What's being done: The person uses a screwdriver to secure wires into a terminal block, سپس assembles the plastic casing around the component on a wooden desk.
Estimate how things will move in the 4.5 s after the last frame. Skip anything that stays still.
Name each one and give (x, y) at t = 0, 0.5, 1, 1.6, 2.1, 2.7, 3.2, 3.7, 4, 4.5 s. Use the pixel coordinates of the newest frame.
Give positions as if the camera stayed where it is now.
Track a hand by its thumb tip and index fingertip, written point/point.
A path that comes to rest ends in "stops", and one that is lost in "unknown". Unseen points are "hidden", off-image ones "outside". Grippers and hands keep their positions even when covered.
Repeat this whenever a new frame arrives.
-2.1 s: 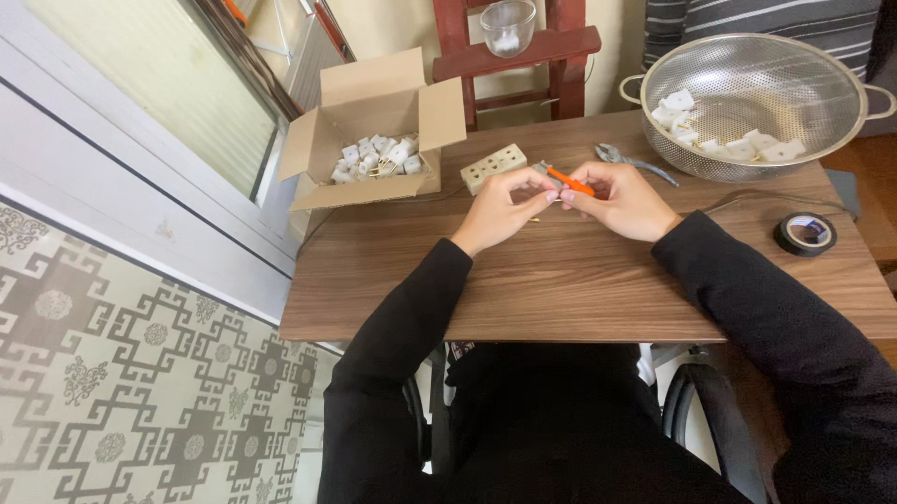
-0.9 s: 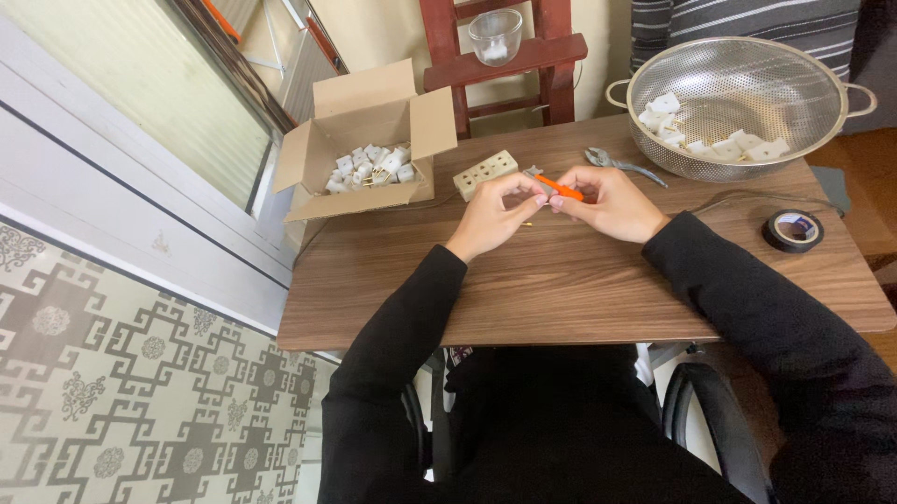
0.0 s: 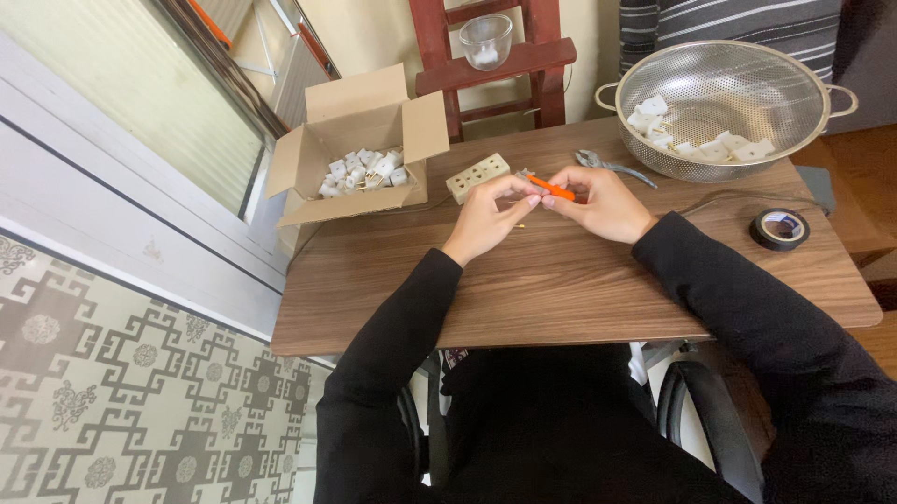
orange screwdriver: (552, 188) (551, 187) (551, 190) (559, 180) (571, 178) (571, 180) (558, 187) (556, 194) stops
brass plug pin: hidden hidden hidden hidden (533, 185) (534, 188) (528, 202) (527, 210) stops
left hand: (539, 197)/(541, 190) (538, 199)/(540, 190) (538, 199)/(538, 189) (535, 192)/(535, 179) (486, 203)/(509, 198) (519, 226)/(518, 231) (519, 190)/(523, 186) (529, 196)/(535, 191) (526, 196)/(534, 190) (529, 200)/(540, 194)
right hand: (545, 202)/(542, 192) (545, 203)/(542, 191) (545, 203)/(542, 195) (555, 191)/(560, 194) (561, 182)/(572, 188) (559, 184)/(562, 186) (553, 194)/(557, 197) (548, 200)/(553, 201) stops

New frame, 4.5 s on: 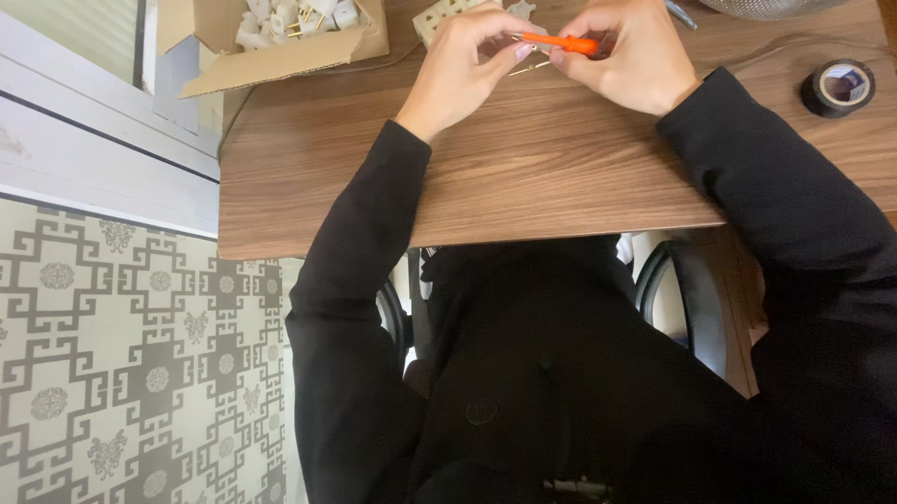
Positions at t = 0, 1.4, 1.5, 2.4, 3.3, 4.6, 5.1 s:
orange screwdriver: (561, 42) (571, 33) (571, 33) (565, 15) (563, 7) (566, 19) (564, 21)
brass plug pin: (521, 70) (539, 59) (540, 58) (536, 42) hidden (540, 45) (537, 47)
left hand: (529, 45)/(546, 34) (540, 46)/(545, 46) (537, 48)/(542, 44) (535, 22)/outside (538, 30)/(548, 18) (540, 32)/(552, 25) (537, 29)/(546, 24)
right hand: (552, 53)/(558, 53) (557, 45)/(566, 56) (554, 46)/(561, 54) (546, 38)/(549, 22) (548, 35)/(557, 23) (548, 34)/(561, 38) (548, 35)/(562, 41)

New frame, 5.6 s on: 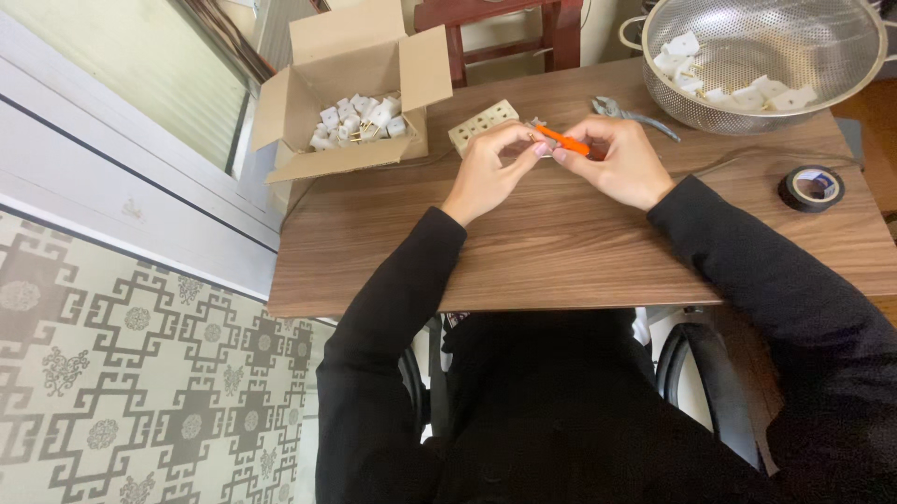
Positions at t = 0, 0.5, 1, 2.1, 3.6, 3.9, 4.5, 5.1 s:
orange screwdriver: (563, 140) (565, 137) (563, 140) (565, 142) (568, 121) (565, 129) stops
brass plug pin: (545, 155) (529, 154) (528, 158) (537, 160) (523, 141) (527, 145) (527, 150) hidden
left hand: (546, 146)/(550, 142) (511, 120)/(528, 105) (527, 128)/(530, 104) (535, 141)/(543, 131) (547, 142)/(548, 137) (546, 144)/(552, 142) (548, 149)/(553, 153) (548, 149)/(550, 145)
right hand: (555, 157)/(555, 146) (559, 154)/(559, 146) (559, 156)/(559, 147) (555, 154)/(561, 154) (552, 139)/(573, 130) (551, 145)/(567, 140) (552, 145)/(569, 141) (549, 150)/(557, 148)

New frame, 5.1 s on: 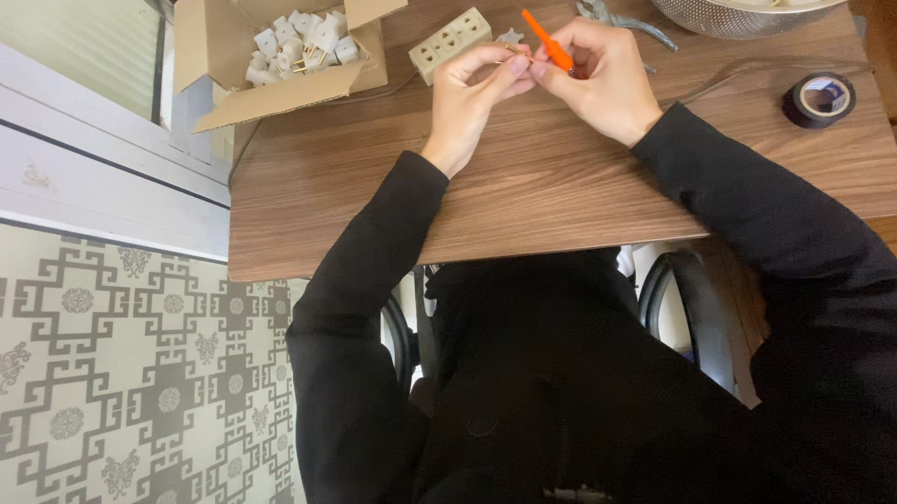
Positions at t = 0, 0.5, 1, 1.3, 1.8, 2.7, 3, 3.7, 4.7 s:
right hand: (527, 67)/(536, 63) (531, 62)/(544, 64) (538, 52)/(548, 66) (529, 55)/(535, 57) (531, 71)/(538, 54) (534, 64)/(536, 60) (531, 59)/(539, 66) (534, 64)/(538, 61) (532, 67)/(534, 54)

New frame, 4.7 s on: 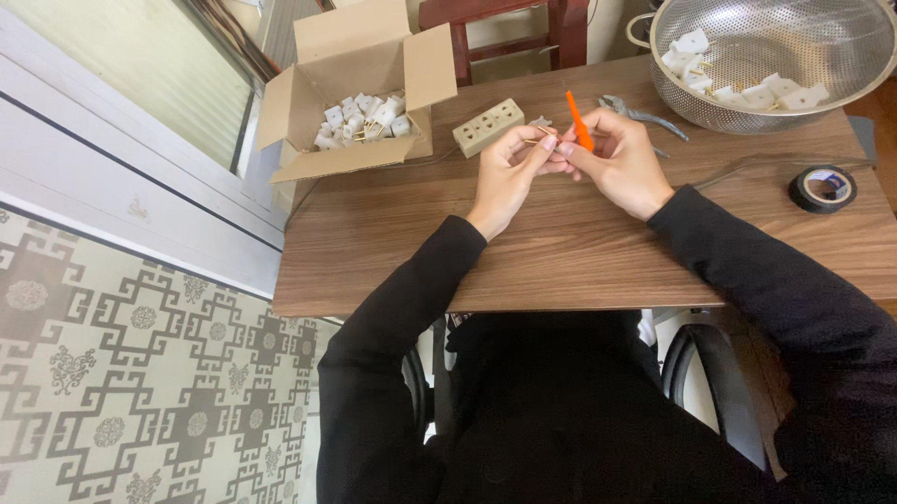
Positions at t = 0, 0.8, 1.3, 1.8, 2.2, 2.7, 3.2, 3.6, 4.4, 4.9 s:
orange screwdriver: (579, 122) (611, 92) (587, 146) (597, 119) (611, 118) (603, 140) (603, 151) (597, 167) (602, 156) (596, 164)
left hand: (551, 138)/(556, 132) (555, 144)/(560, 144) (558, 147)/(562, 140) (555, 144)/(560, 139) (560, 150)/(565, 148) (564, 151)/(570, 149) (563, 152)/(566, 151) (561, 152)/(565, 149) (562, 154)/(565, 149) (564, 160)/(565, 153)
right hand: (562, 148)/(564, 139) (595, 109)/(591, 116) (579, 167)/(580, 157) (587, 136)/(589, 128) (581, 138)/(591, 127) (565, 146)/(575, 132) (560, 144)/(572, 142) (560, 144)/(561, 145) (562, 146)/(571, 151) (570, 146)/(571, 151)

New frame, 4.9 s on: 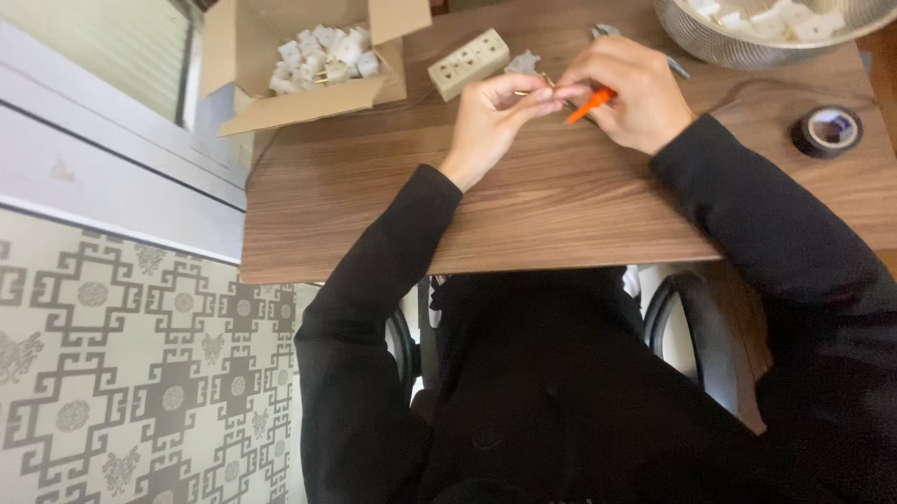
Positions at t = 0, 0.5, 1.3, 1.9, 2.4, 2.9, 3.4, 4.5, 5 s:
orange screwdriver: (590, 105) (585, 116) (599, 69) (590, 80) (594, 81) (596, 86) (647, 18) (582, 57) (581, 56)
brass plug pin: (549, 81) (545, 78) (546, 73) (545, 73) (546, 73) (544, 74) (533, 60) (511, 49) (513, 49)
brass plug pin: (523, 94) (523, 92) (521, 87) (519, 92) (520, 91) (518, 87) (509, 79) (489, 70) hidden
left hand: (554, 101)/(556, 92) (551, 97)/(555, 91) (547, 90)/(553, 79) (549, 92)/(552, 84) (555, 96)/(552, 85) (547, 89)/(551, 82) (540, 79)/(545, 70) (519, 64)/(526, 62) (521, 66)/(526, 59)
right hand: (561, 85)/(563, 90) (556, 86)/(564, 89) (555, 77)/(561, 86) (554, 81)/(559, 82) (555, 81)/(563, 85) (555, 78)/(552, 81) (600, 30)/(593, 21) (587, 57)/(594, 55) (579, 57)/(591, 52)

